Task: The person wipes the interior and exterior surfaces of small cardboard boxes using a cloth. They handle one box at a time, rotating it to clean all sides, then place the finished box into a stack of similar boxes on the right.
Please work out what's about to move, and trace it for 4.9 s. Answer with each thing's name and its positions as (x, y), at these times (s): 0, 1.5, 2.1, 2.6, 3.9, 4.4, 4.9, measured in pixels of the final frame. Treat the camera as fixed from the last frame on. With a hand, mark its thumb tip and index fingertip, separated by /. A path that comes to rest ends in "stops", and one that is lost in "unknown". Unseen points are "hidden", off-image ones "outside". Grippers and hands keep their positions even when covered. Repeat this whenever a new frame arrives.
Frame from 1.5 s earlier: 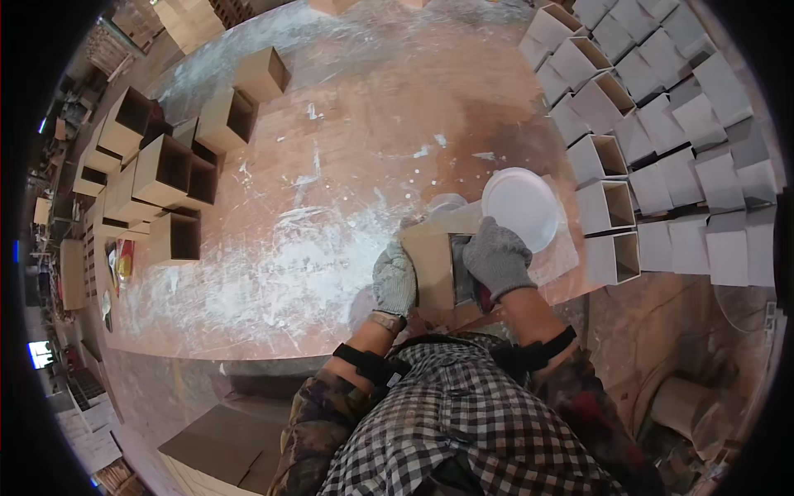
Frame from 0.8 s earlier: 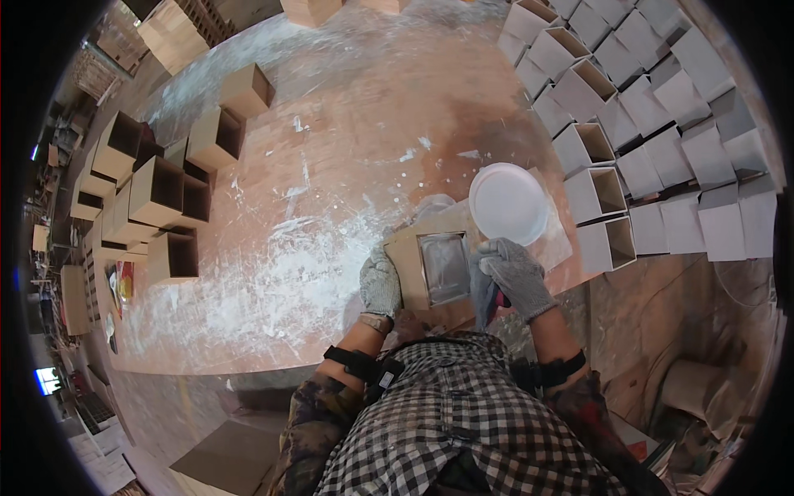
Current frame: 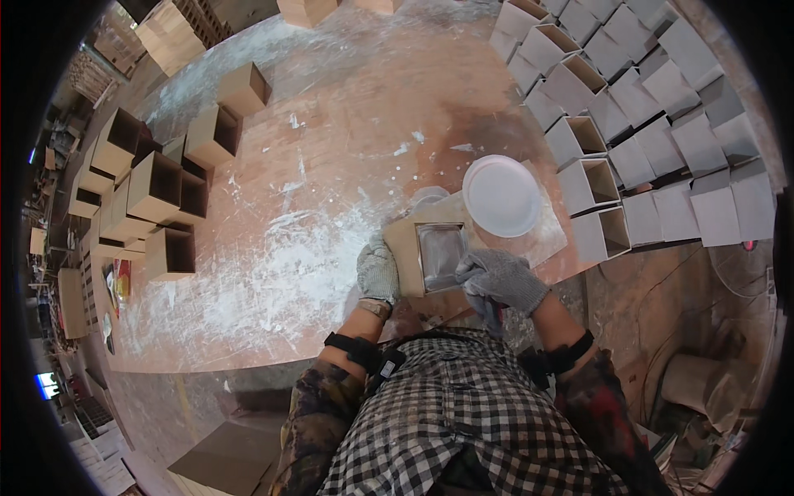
gray wiping cloth: (484, 300) (465, 277) (482, 300) (491, 295) (431, 261) (437, 298) (427, 284)
right hand: (472, 286)/(467, 274) (474, 289)/(470, 281) (487, 272)/(477, 267) (492, 274)/(488, 262) (430, 242)/(428, 233) (450, 293)/(442, 289) (429, 284)/(428, 274)

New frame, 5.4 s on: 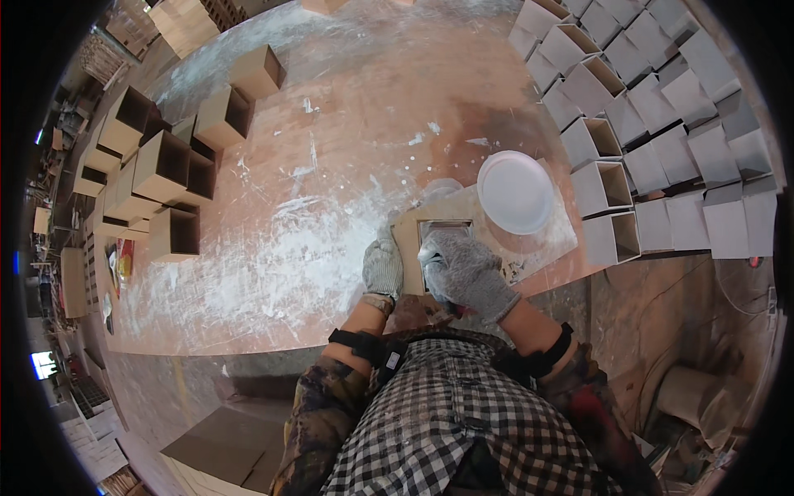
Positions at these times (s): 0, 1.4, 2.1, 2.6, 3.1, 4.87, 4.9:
gray wiping cloth: (434, 270) (477, 272) (472, 270) (483, 255) (485, 256) (468, 233) (462, 232)
left hand: (389, 236)/(388, 233) (395, 236)/(393, 234) (393, 226)/(394, 243) (393, 225)/(404, 237) (412, 241)/(426, 242) (429, 283)/(427, 258) (427, 284)/(427, 259)
right hand: (433, 260)/(433, 253) (462, 254)/(462, 251) (460, 238)/(461, 233) (478, 232)/(477, 222) (475, 243)/(479, 229) (457, 209)/(462, 195) (454, 204)/(461, 189)

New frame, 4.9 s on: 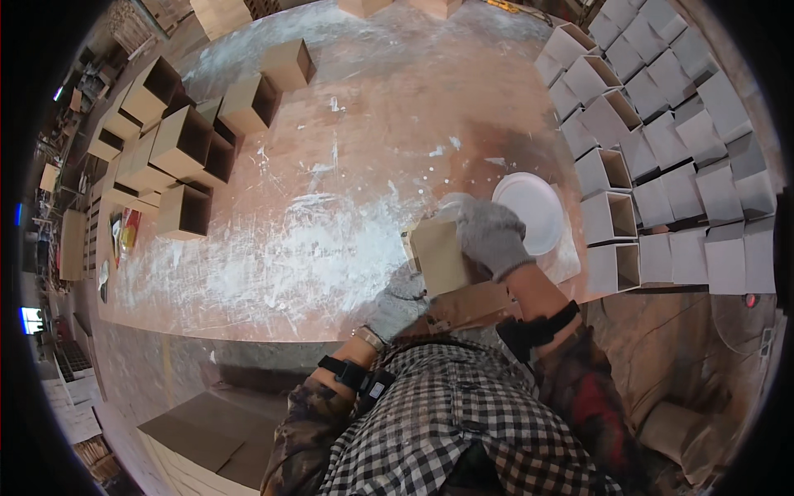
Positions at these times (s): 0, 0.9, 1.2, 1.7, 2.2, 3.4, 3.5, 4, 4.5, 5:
small brown cardboard box: (444, 257) (444, 254) (445, 254) (442, 243) (446, 241) (443, 247) (441, 247) (442, 244) (450, 240) (444, 245)
gray wiping cloth: (469, 246) (473, 248) (469, 276) (441, 245) (448, 251) (459, 243) (459, 242) (432, 271) (420, 276) hidden
left hand: (430, 293)/(432, 268) (429, 295)/(435, 279) (428, 298)/(429, 281) (418, 283)/(425, 270) (418, 278)/(421, 266) (407, 276)/(411, 262) (402, 273)/(407, 261) (406, 275)/(411, 261) (418, 278)/(419, 255) (414, 277)/(414, 259)
right hand: (465, 217)/(472, 204) (460, 212)/(465, 205) (464, 263)/(467, 251) (447, 250)/(447, 238) (450, 278)/(448, 252) (448, 227)/(458, 224) (457, 213)/(469, 209) (436, 250)/(450, 243) (419, 266)/(426, 257) (424, 232)/(435, 227)

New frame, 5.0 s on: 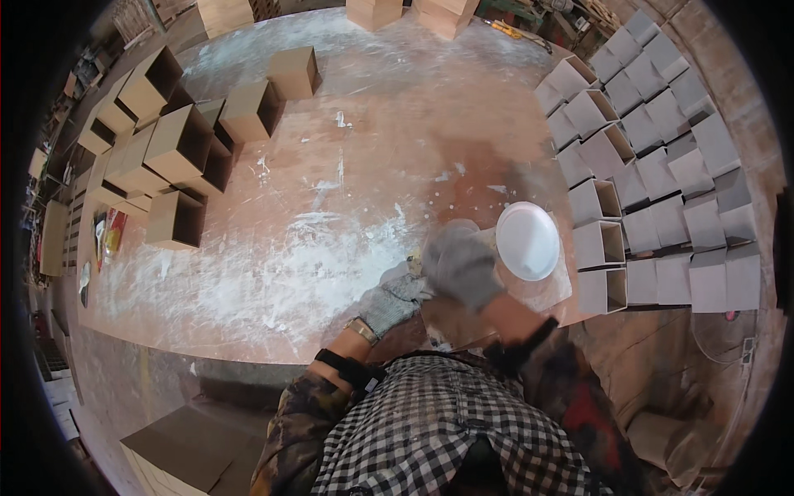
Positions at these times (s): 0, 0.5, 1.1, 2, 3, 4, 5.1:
gray wiping cloth: hidden hidden hidden (498, 254) (442, 231) (493, 292) (494, 273)
left hand: (419, 299)/(418, 281) (425, 299)/(424, 283) (434, 294)/(432, 274) (427, 293)/(429, 275) (425, 294)/(427, 281) (449, 264)/(452, 270) (438, 311)/(442, 291)
right hand: (436, 257)/(446, 252) (448, 225)/(456, 224) (449, 233)/(456, 223) (494, 233)/(501, 239) (439, 217)/(447, 212) (490, 296)/(495, 294) (493, 260)/(496, 263)

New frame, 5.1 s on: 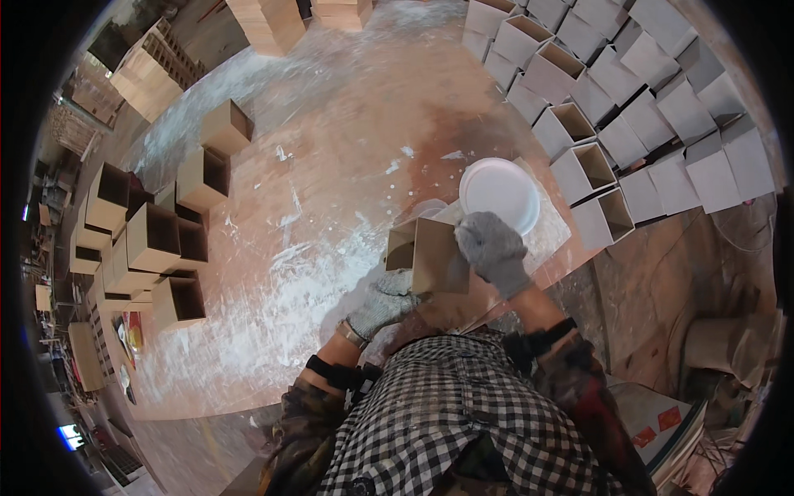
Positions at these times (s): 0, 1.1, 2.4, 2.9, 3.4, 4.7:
gray wiping cloth: (469, 246) (434, 286) (459, 230) (453, 236) (447, 238) hidden
left hand: (425, 303)/(424, 282) (418, 305)/(421, 283) (432, 301)/(434, 285) (431, 304)/(433, 289) (438, 304)/(439, 290) (434, 311)/(440, 285)
right hand: (461, 234)/(469, 234) (432, 286)/(431, 274) (449, 209)/(456, 210) (448, 228)/(455, 230) (447, 224)/(449, 225) (434, 236)/(445, 233)

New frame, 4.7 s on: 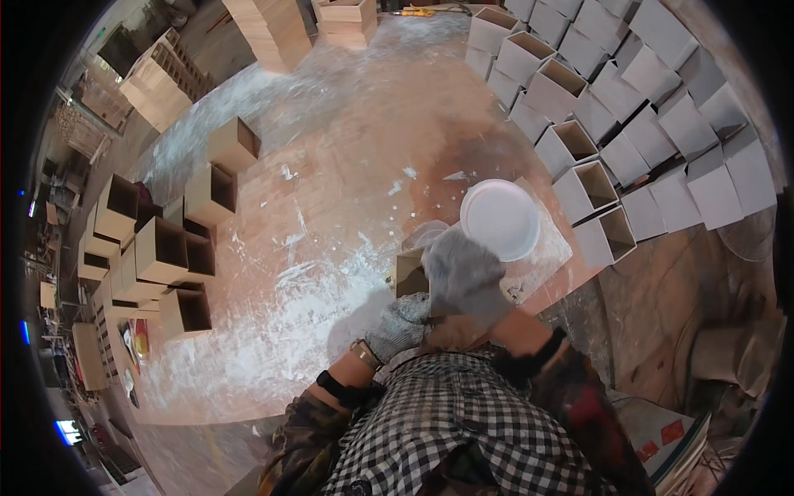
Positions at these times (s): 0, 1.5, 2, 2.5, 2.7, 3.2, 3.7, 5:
gray wiping cloth: hidden (441, 295) (483, 269) (497, 264) (510, 256) (508, 252) (513, 252) (512, 285)
right hand: (436, 257)/(447, 255) (432, 293)/(442, 284) (472, 235)/(482, 237) (488, 236)/(493, 234) (503, 223)/(509, 225) (499, 227)/(508, 226) (514, 229)/(515, 225) (503, 277)/(504, 270)

